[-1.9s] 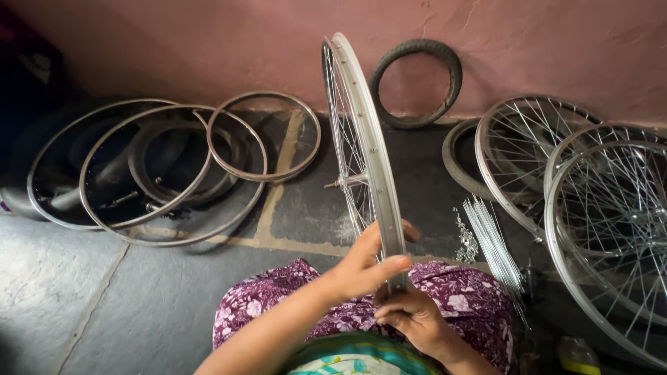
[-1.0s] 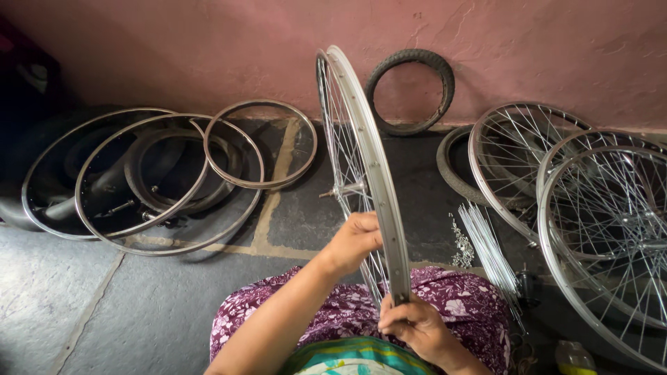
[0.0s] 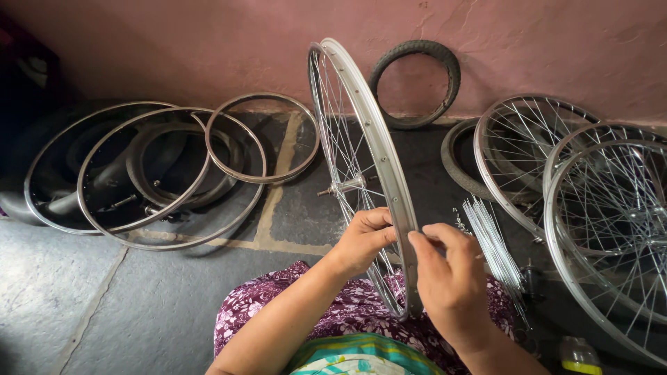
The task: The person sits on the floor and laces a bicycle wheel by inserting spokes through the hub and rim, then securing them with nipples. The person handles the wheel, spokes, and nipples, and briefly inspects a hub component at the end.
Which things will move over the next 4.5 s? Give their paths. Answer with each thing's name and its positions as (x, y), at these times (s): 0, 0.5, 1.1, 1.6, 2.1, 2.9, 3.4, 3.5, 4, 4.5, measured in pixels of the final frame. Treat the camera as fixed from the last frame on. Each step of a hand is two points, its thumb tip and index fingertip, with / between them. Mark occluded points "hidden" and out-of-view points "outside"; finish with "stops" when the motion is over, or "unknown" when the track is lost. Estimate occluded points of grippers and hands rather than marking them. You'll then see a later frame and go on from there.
left hand: (399, 231)/(403, 231) (401, 230)/(405, 231) (400, 227)/(407, 227) (405, 241)/(415, 236) (399, 250)/(410, 244) (402, 243)/(412, 248) (398, 244)/(413, 247) (399, 246)/(415, 235) (407, 238)/(420, 244) (390, 220)/(385, 212)
right hand: (421, 246)/(415, 232) (412, 237)/(411, 231) (413, 237)/(411, 227) (413, 253)/(412, 246) (420, 297)/(446, 267) (405, 303)/(426, 268) stops

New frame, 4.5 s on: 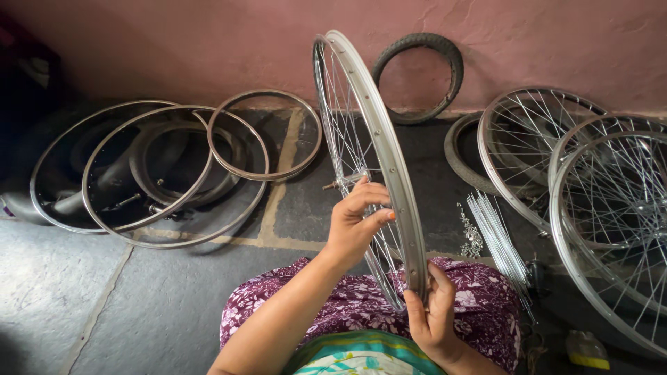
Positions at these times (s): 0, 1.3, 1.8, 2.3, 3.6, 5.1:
partly laced silver bicycle wheel: (368, 175) (365, 174) (300, 167) (318, 168) (338, 171) (335, 168)
left hand: (394, 215)/(389, 207) (362, 180)/(367, 150) (248, 226)/(248, 175) (253, 235)/(256, 180) (290, 242)/(293, 202) (311, 223)/(320, 193)
right hand: (409, 294)/(428, 265) (392, 286)/(410, 252) (358, 218)/(354, 204) (365, 148)/(368, 149) (325, 198)/(306, 184) (388, 189)/(386, 175)

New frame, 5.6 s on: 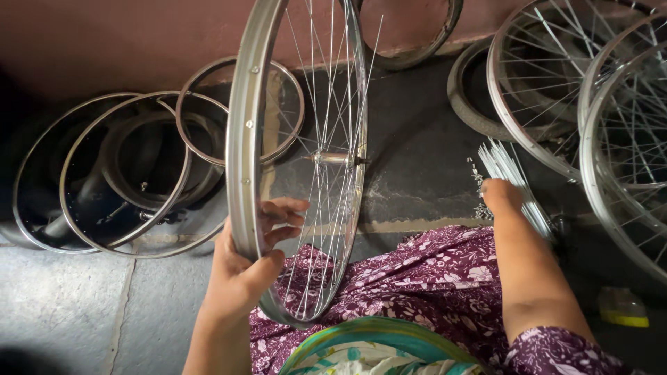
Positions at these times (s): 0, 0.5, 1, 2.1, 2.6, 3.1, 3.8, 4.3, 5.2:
partly laced silver bicycle wheel: (304, 156) (299, 150) (303, 154) (356, 167) (349, 173) (344, 182) stops
left hand: (276, 258)/(275, 208) (254, 258)/(263, 205) (300, 209)/(299, 186) (397, 202)/(408, 208) (387, 213)/(398, 210) stops
right hand: (482, 194)/(481, 191) (477, 177)/(485, 181) (436, 200)/(432, 198) (399, 326)/(395, 319) (465, 279)/(462, 270) (409, 242)/(398, 235) (399, 238)/(396, 235) (397, 236)/(393, 231) (405, 235)/(400, 232)

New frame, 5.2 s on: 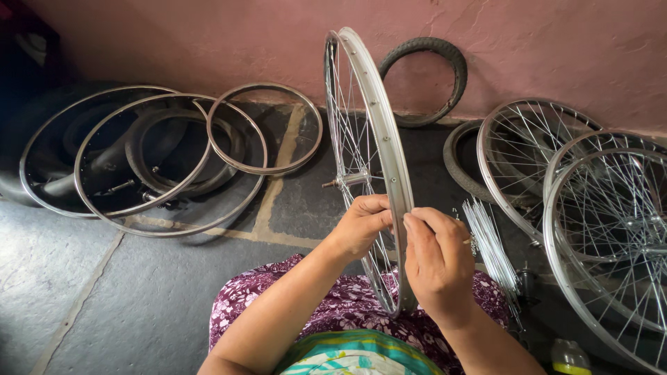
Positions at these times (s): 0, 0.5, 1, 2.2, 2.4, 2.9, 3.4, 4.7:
partly laced silver bicycle wheel: (366, 176) (366, 176) (367, 175) (365, 176) (366, 177) (364, 177) (365, 175) (324, 159)
left hand: (394, 215)/(403, 215) (395, 217)/(404, 216) (398, 216)/(406, 217) (393, 215)/(403, 216) (392, 215)/(403, 217) (389, 215)/(400, 218) (386, 204)/(400, 200) (266, 227)/(270, 185)
right hand: (410, 223)/(408, 215) (410, 225)/(408, 215) (404, 220)/(404, 212) (393, 292)/(417, 264) (392, 292)/(413, 266) (388, 293)/(407, 267) (385, 288)/(408, 262) (331, 177)/(315, 158)

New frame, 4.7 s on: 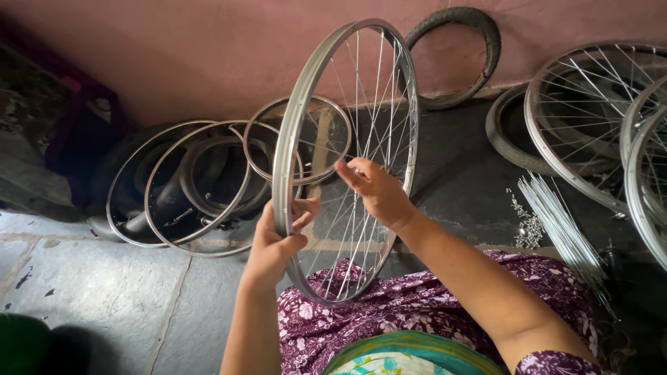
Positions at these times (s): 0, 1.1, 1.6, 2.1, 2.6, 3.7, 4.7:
partly laced silver bicycle wheel: (348, 165) (364, 170) (365, 168) (365, 175) (366, 163) (372, 157) (391, 174)
left hand: (303, 242)/(300, 200) (321, 269)/(321, 232) (342, 278)/(317, 235) (340, 227)/(348, 199) (331, 247)/(322, 230) (352, 199)/(356, 185) (426, 221)/(431, 223)
right hand: (361, 181)/(338, 167) (369, 170)/(360, 167) (367, 177)/(363, 176) (419, 174)/(411, 163) (523, 223)/(526, 227) (443, 243)/(438, 245) (439, 324)/(434, 316)

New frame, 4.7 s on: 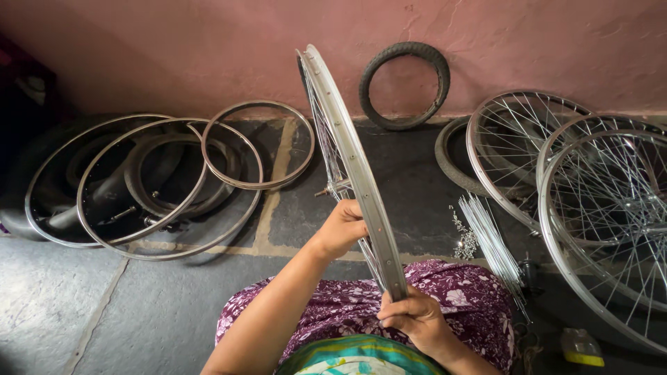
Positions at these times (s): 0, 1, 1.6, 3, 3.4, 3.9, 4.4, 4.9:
partly laced silver bicycle wheel: (350, 181) (354, 183) (351, 181) (352, 180) (353, 181) (354, 179) (353, 180) (325, 168)
left hand: (379, 226)/(384, 229) (390, 224)/(398, 222) (389, 223)/(398, 221) (383, 235)/(391, 228) (385, 235)/(394, 225) (385, 236)/(394, 233) (385, 236)/(393, 233) (321, 233)/(306, 199)
right hand: (386, 324)/(382, 317) (409, 235)/(403, 224) (395, 231)/(395, 223) (395, 294)/(415, 267) (395, 292)/(415, 266) (394, 293)/(414, 268) (392, 293)/(412, 266) (328, 311)/(328, 271)

